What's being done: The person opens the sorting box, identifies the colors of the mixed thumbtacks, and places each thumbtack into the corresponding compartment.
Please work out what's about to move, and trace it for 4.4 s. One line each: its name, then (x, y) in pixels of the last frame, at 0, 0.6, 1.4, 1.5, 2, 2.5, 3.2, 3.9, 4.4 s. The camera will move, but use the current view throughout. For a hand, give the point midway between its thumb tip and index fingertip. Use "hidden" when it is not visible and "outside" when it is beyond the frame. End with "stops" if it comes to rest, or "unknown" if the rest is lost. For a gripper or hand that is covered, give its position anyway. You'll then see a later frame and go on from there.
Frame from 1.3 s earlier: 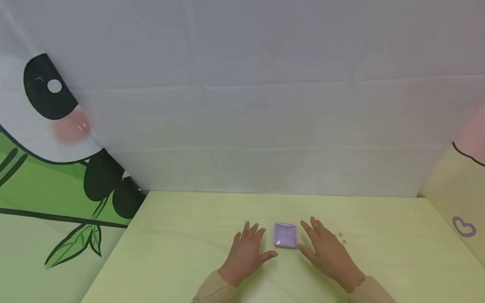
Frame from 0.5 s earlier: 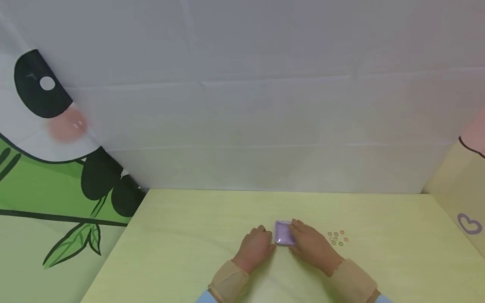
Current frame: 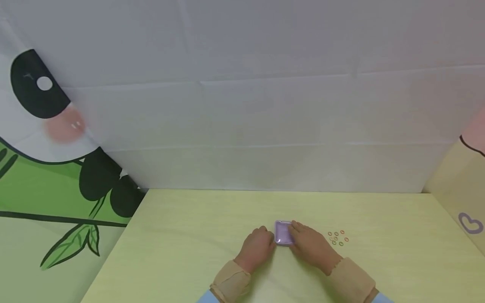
right hand: (282, 233) (284, 232) (284, 227) (284, 225) (283, 220) (284, 212) (283, 208) (300, 208) (332, 224)

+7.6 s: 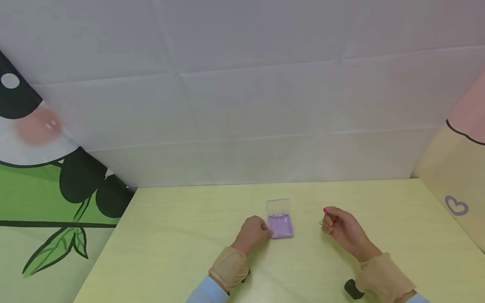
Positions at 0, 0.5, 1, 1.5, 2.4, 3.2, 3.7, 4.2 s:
pink thumbtack: (325, 210) (308, 211) (292, 214) (281, 218) (272, 220) stops
right hand: (321, 214) (303, 212) (286, 214) (274, 218) (266, 220) (267, 219) (285, 212) (319, 210)

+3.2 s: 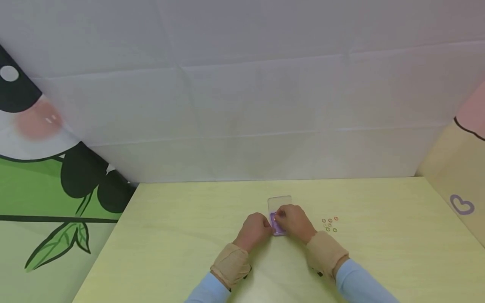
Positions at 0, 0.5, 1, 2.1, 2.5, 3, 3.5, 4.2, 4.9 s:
pink thumbtack: (336, 218) (336, 218) hidden (335, 214) (336, 212) (337, 208) (332, 202) (333, 197) (320, 201)
right hand: (269, 216) (287, 209) (322, 207) (329, 213) (331, 212) (332, 208) (325, 204) (328, 202) (316, 206)

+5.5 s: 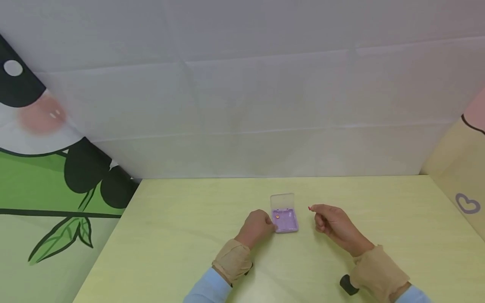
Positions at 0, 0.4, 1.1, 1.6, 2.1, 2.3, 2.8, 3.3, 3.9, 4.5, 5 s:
pink thumbtack: (309, 208) (299, 214) (287, 215) (281, 215) (279, 217) stops
right hand: (304, 209) (293, 214) (282, 214) (276, 214) (274, 215) (273, 216) (273, 217) (274, 214) (299, 211) (321, 215) (327, 219)

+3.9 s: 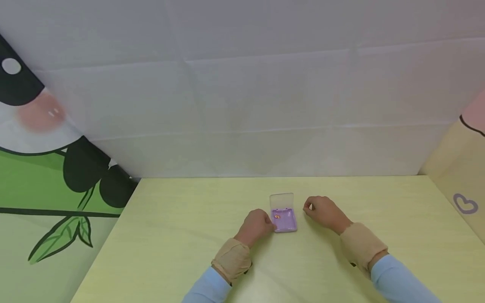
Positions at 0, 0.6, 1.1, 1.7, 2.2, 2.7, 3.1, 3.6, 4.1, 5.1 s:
purple thumbtack: (332, 217) (332, 217) (332, 217) (332, 218) (333, 213) (337, 201) (346, 198) (342, 199) (320, 203) (293, 210)
right hand: (298, 209) (320, 213) (326, 216) (325, 218) (326, 212) (330, 202) (340, 201) (334, 203) (317, 207) (286, 210)

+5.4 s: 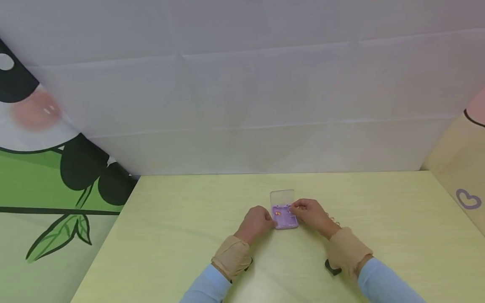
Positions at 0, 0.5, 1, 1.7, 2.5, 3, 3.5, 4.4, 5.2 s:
small brass-backed thumbtack: (326, 214) (326, 214) (326, 214) (326, 214) (326, 214) (326, 214) (327, 213) (326, 212) (328, 202)
right hand: (284, 209) (281, 211) (279, 211) (291, 206) (321, 208) (321, 211) (319, 212) (319, 212) (322, 201)

